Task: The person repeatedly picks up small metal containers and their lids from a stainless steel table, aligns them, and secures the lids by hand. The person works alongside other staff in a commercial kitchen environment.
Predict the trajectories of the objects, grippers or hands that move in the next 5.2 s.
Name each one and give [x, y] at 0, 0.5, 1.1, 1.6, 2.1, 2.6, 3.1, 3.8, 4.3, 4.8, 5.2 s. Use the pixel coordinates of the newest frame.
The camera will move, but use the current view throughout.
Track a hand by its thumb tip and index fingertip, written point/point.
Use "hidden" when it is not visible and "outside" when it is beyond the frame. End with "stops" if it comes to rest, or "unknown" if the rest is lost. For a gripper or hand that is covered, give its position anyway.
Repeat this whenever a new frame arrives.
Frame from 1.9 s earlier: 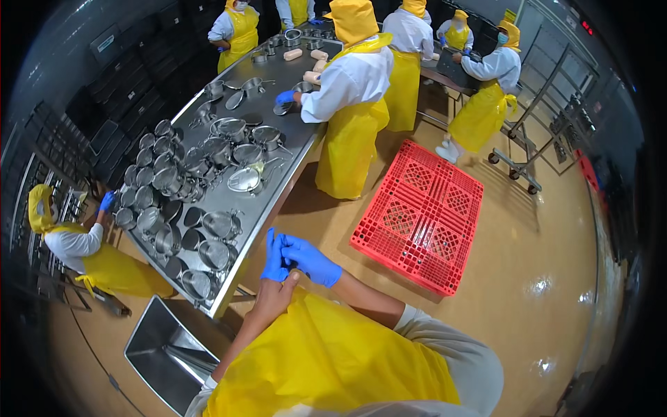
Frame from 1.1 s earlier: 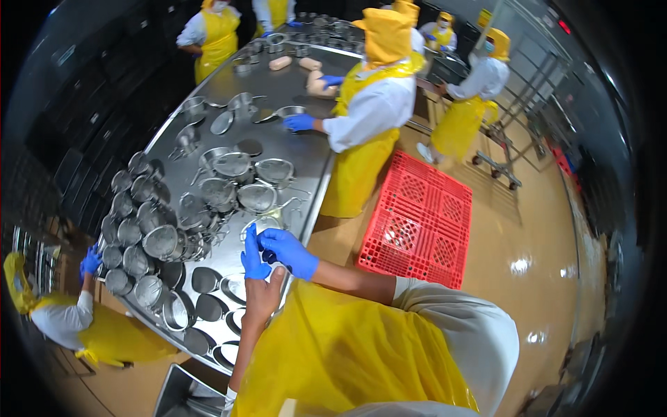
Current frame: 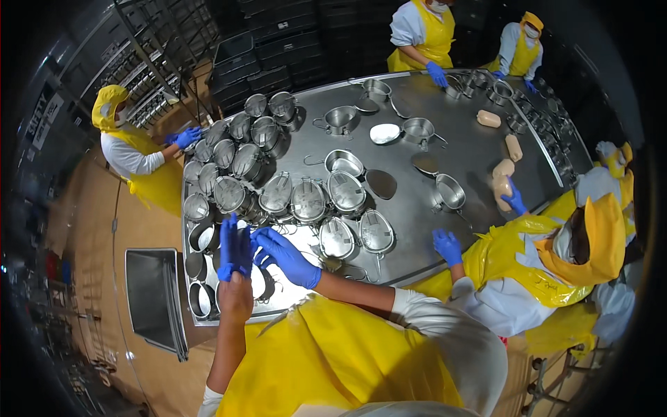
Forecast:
left hand: [247, 269]/[229, 224] [301, 255]/[286, 231] [304, 259]/[287, 238] [313, 256]/[292, 222] [262, 237]/[297, 197] [248, 229]/[291, 193] [315, 194]/[329, 150] [380, 245]/[375, 187] [380, 252]/[377, 200] [380, 251]/[380, 204] [379, 235]/[372, 196]
right hand: [260, 238]/[252, 239] [286, 219]/[281, 219] [289, 229]/[287, 226] [302, 223]/[299, 219] [302, 234]/[299, 226] [297, 241]/[289, 229] [362, 179]/[341, 180] [353, 198]/[352, 200] [348, 214]/[345, 216] [348, 219]/[343, 215] [344, 222]/[342, 217]

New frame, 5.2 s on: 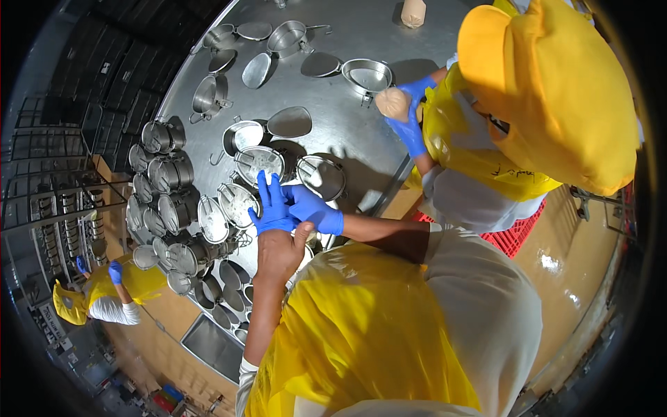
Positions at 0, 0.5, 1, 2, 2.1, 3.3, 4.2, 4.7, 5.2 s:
left hand: [313, 217]/[275, 178] [177, 246]/[204, 172] [173, 274]/[207, 193] [202, 255]/[211, 178] [202, 257]/[210, 178] [225, 301]/[202, 214] [277, 243]/[228, 196] [290, 235]/[253, 198] [293, 232]/[266, 197]
right hand: [278, 212]/[272, 208] [247, 181]/[236, 180] [251, 223]/[243, 213] [249, 194]/[246, 193] [248, 195]/[246, 194] [249, 218]/[247, 204] [255, 189]/[250, 184] [258, 185]/[254, 186] [263, 186]/[266, 185]

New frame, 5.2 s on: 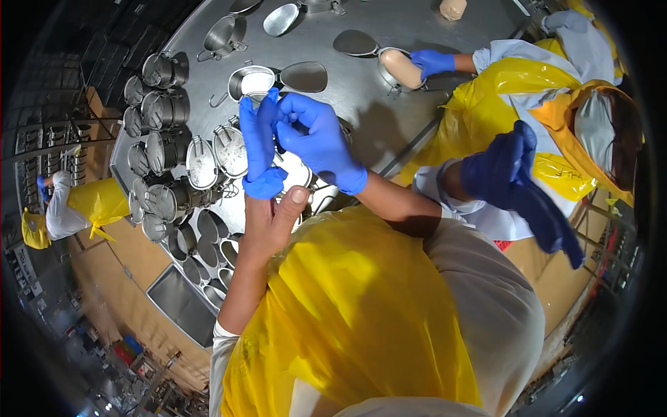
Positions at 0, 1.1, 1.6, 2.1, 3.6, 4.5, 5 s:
left hand: [302, 187]/[274, 143] [162, 191]/[254, 101] [166, 206]/[250, 106] [215, 197]/[258, 97] [284, 159]/[273, 121] [307, 168]/[267, 120] [298, 159]/[265, 120]
right hand: [274, 129]/[277, 128] [282, 149]/[273, 133] [271, 172]/[254, 155] [295, 104]/[289, 102] [269, 153]/[271, 149] [275, 137]/[275, 139] [277, 141]/[275, 142]

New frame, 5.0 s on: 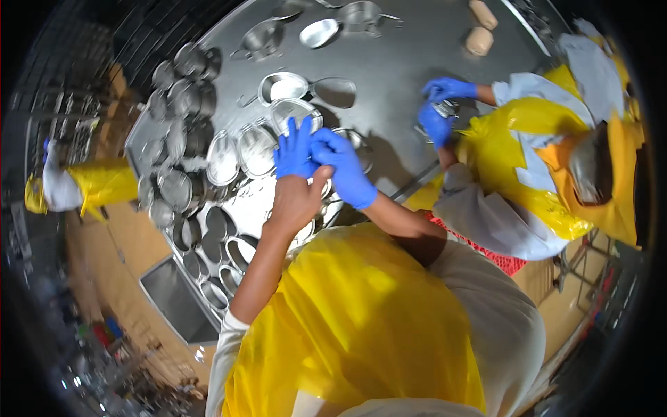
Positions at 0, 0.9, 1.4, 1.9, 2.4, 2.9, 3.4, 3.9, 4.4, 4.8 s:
left hand: [329, 166]/[301, 125] [231, 175]/[305, 136] [218, 180]/[329, 134] [187, 202]/[295, 105] [349, 204]/[286, 98] [362, 188]/[314, 113] [327, 160]/[277, 109] [198, 152]/[279, 95] [181, 173]/[281, 101] [194, 183]/[273, 102]
right hand: [308, 147]/[305, 147] [300, 147]/[291, 140] [317, 151]/[310, 142] [329, 128]/[321, 121] [308, 119]/[304, 116] [317, 135]/[315, 131] [297, 130]/[296, 132] [309, 125]/[297, 105] [306, 139]/[303, 135] [301, 153]/[300, 144]

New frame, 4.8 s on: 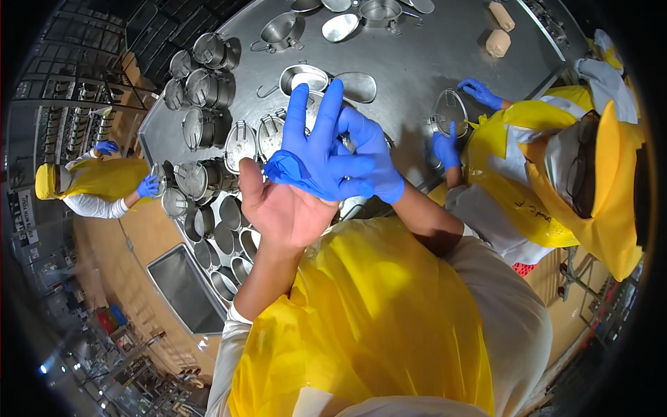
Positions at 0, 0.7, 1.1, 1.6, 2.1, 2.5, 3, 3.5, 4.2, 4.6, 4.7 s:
left hand: [226, 162]/[308, 89] [311, 140]/[297, 77] [318, 131]/[315, 82] [325, 129]/[315, 96] [440, 313]/[454, 262] [424, 273]/[463, 210] [397, 187]/[421, 96] [354, 154]/[328, 103] [350, 167]/[337, 123] [366, 171]/[335, 125] [364, 174]/[335, 133]
right hand: [331, 141]/[330, 132] [320, 128]/[322, 120] [310, 137]/[322, 132] [315, 121]/[311, 127] [344, 114]/[336, 121] [331, 122]/[323, 131] [334, 121]/[326, 129] [332, 123]/[326, 126] [337, 137]/[333, 138] [374, 109]/[351, 85] [371, 111]/[347, 86]

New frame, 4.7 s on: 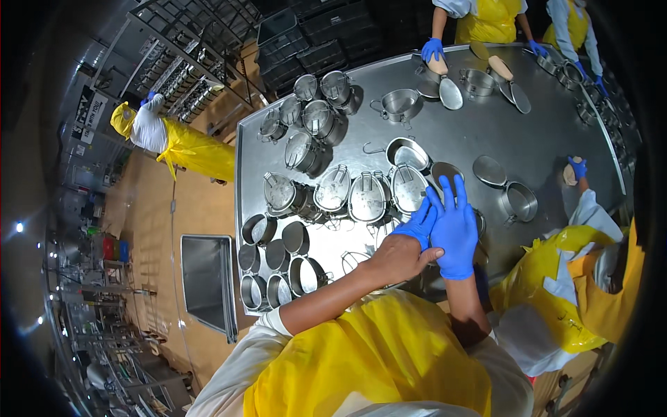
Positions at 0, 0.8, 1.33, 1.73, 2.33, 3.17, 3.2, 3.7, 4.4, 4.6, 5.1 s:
left hand: [439, 253]/[430, 210] [459, 227]/[457, 179] [446, 231]/[449, 191] [442, 239]/[449, 197] [437, 217]/[436, 162] [455, 239]/[446, 178] [455, 238]/[445, 177] [451, 226]/[439, 177] [440, 189]/[461, 181] [424, 181]/[457, 182] [401, 182]/[459, 183]
right hand: [466, 204]/[455, 176] [452, 193]/[445, 191] [440, 208]/[435, 201] [440, 213]/[438, 207] [455, 191]/[451, 187] [448, 199]/[442, 199] [447, 199]/[441, 200] [431, 209]/[432, 210] [453, 204]/[446, 189] [443, 201]/[439, 184] [450, 214]/[454, 204]

